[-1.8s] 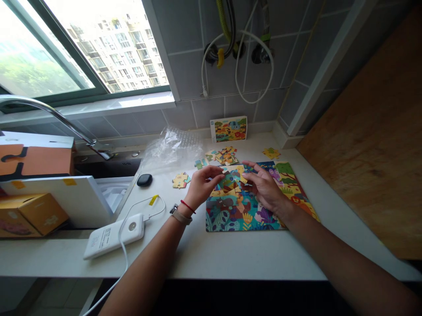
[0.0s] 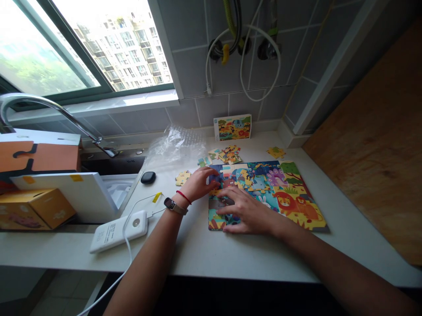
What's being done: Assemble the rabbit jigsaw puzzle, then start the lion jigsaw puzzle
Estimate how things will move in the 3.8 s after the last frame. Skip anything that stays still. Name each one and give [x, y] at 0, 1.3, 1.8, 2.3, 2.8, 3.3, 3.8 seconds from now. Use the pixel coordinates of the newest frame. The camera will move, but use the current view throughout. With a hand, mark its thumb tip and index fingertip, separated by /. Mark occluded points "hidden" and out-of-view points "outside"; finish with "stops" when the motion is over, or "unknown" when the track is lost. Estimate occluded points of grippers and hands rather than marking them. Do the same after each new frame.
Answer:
right hand: [223, 230]/[217, 216] [223, 228]/[218, 221] [223, 230]/[215, 220] [222, 231]/[215, 223] [222, 231]/[217, 224] [222, 229]/[215, 219] [244, 185]/[242, 171]

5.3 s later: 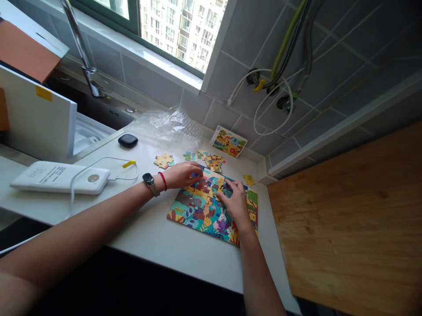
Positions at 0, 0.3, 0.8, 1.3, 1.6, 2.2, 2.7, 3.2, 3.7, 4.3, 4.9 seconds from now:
yellow puzzle piece with dark markings: [217, 187] [216, 185] [214, 187] [195, 211] [194, 212] [204, 202] [215, 209] [211, 206] stops
left hand: [203, 178]/[202, 180] [202, 178]/[202, 180] [205, 186]/[204, 185] [196, 184]/[202, 180] [198, 188]/[202, 180] [199, 189]/[203, 181] [199, 187]/[202, 184] [199, 191]/[204, 187] [200, 196]/[208, 193] [200, 197]/[207, 193] [202, 174]/[202, 176]
right hand: [220, 191]/[224, 178] [223, 186]/[222, 178] [218, 185]/[220, 183] [198, 203]/[202, 205] [195, 204]/[202, 206] [207, 196]/[206, 191] [215, 201]/[220, 202] [214, 197]/[219, 199] [216, 197]/[218, 199] [214, 197]/[220, 200] [250, 178]/[252, 186]

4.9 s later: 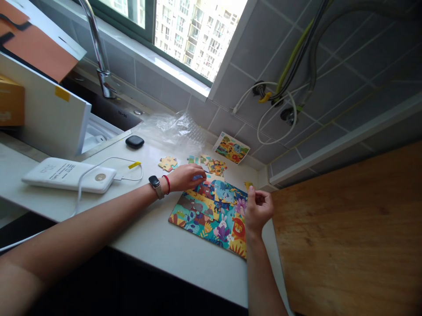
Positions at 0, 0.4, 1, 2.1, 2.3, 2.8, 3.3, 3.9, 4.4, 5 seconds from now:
yellow and orange puzzle piece: [167, 163] [167, 163] [167, 163] [167, 163] [167, 163] [167, 163] [183, 163] [186, 167] [187, 159] [175, 163]
green and turquoise puzzle piece: [174, 165] [174, 165] [174, 165] hidden hidden hidden [190, 166] [193, 166] stops
left hand: [205, 179]/[204, 181] [206, 181]/[205, 183] [208, 189]/[208, 190] [203, 179]/[202, 179] [196, 172]/[197, 169] [184, 168]/[187, 163] [181, 164]/[189, 156] [181, 174]/[187, 161] [181, 157]/[185, 150] [174, 152]/[180, 152]
right hand: [253, 186]/[254, 194] [227, 201]/[228, 191] [226, 203]/[227, 194] [247, 192]/[244, 191] [247, 192]/[244, 192] [262, 192]/[260, 192] [261, 192]/[259, 192] stops

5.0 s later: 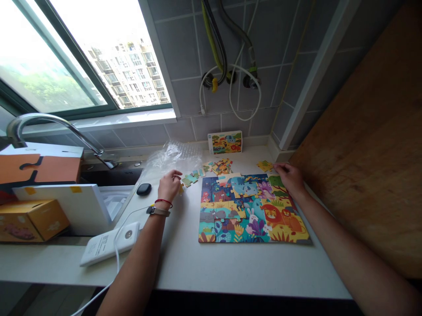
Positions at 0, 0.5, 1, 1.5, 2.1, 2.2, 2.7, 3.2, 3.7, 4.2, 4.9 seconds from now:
green and turquoise puzzle piece: [189, 180] [190, 178] [193, 174] [210, 196] [217, 208] [217, 208] [218, 208] [218, 208] [219, 210] [224, 203] [227, 190]
left hand: [176, 179]/[182, 176] [189, 184]/[187, 175] [189, 179]/[190, 171] [214, 187]/[214, 185] [223, 196]/[226, 198] [223, 196]/[227, 198] [223, 196]/[227, 197] [224, 196]/[227, 197] [226, 198]/[229, 199] [223, 193]/[225, 195] [225, 200]/[224, 179]
right hand: [274, 165]/[273, 167] [274, 166]/[273, 167] [274, 166]/[273, 167] [274, 166]/[273, 167] [257, 173]/[255, 175] [249, 179]/[248, 181] [240, 190]/[243, 193] [232, 205]/[234, 209] [231, 212]/[230, 217] [236, 200]/[235, 206] [241, 189]/[237, 196]

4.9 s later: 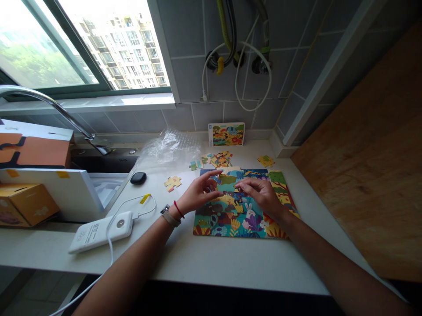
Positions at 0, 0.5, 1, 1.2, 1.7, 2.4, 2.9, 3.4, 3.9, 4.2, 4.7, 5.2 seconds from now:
green and turquoise puzzle piece: [228, 183] [229, 191] [223, 206] [220, 210] [222, 217] [220, 222] [219, 224] stops
left hand: [224, 194]/[223, 172] [222, 191]/[228, 176] [226, 190]/[226, 181] [228, 192]/[228, 182] [216, 177]/[219, 177] [208, 217]/[214, 178] [209, 216]/[213, 179] [216, 216]/[218, 179] [215, 215]/[218, 180] [216, 216]/[219, 180] [199, 168]/[205, 177] [190, 173]/[195, 187]
right hand: [241, 184]/[236, 190] [236, 190]/[234, 173] [229, 200]/[228, 195] [228, 209]/[222, 189] [226, 221]/[221, 207] [220, 222]/[218, 213] [220, 224]/[218, 213] [225, 216]/[223, 218] [224, 217]/[224, 223] [223, 217]/[225, 223] [238, 186]/[239, 193] [248, 172]/[247, 179]

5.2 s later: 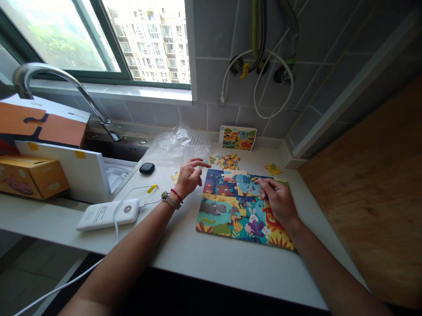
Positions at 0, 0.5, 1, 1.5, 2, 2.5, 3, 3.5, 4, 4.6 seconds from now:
green and blue striped puzzle piece: [202, 163] [202, 163] [202, 163] [202, 163] [197, 162] [202, 164] [205, 161] [215, 168] [228, 177] [242, 183]
left hand: [200, 170]/[203, 184] [206, 166]/[207, 180] [207, 171]/[208, 170] [205, 172]/[203, 167] [202, 172]/[200, 168] [199, 172]/[202, 172] [199, 166]/[201, 164] [212, 172]/[212, 169] [223, 182]/[222, 182] [228, 194]/[230, 197]
right hand: [258, 178]/[255, 184] [273, 176]/[268, 187] [269, 178]/[266, 188] [267, 177]/[265, 189] [266, 177]/[264, 189] [265, 175]/[263, 189] [265, 176]/[262, 190] [262, 176]/[260, 191] [249, 189]/[240, 190] [252, 185]/[246, 187]

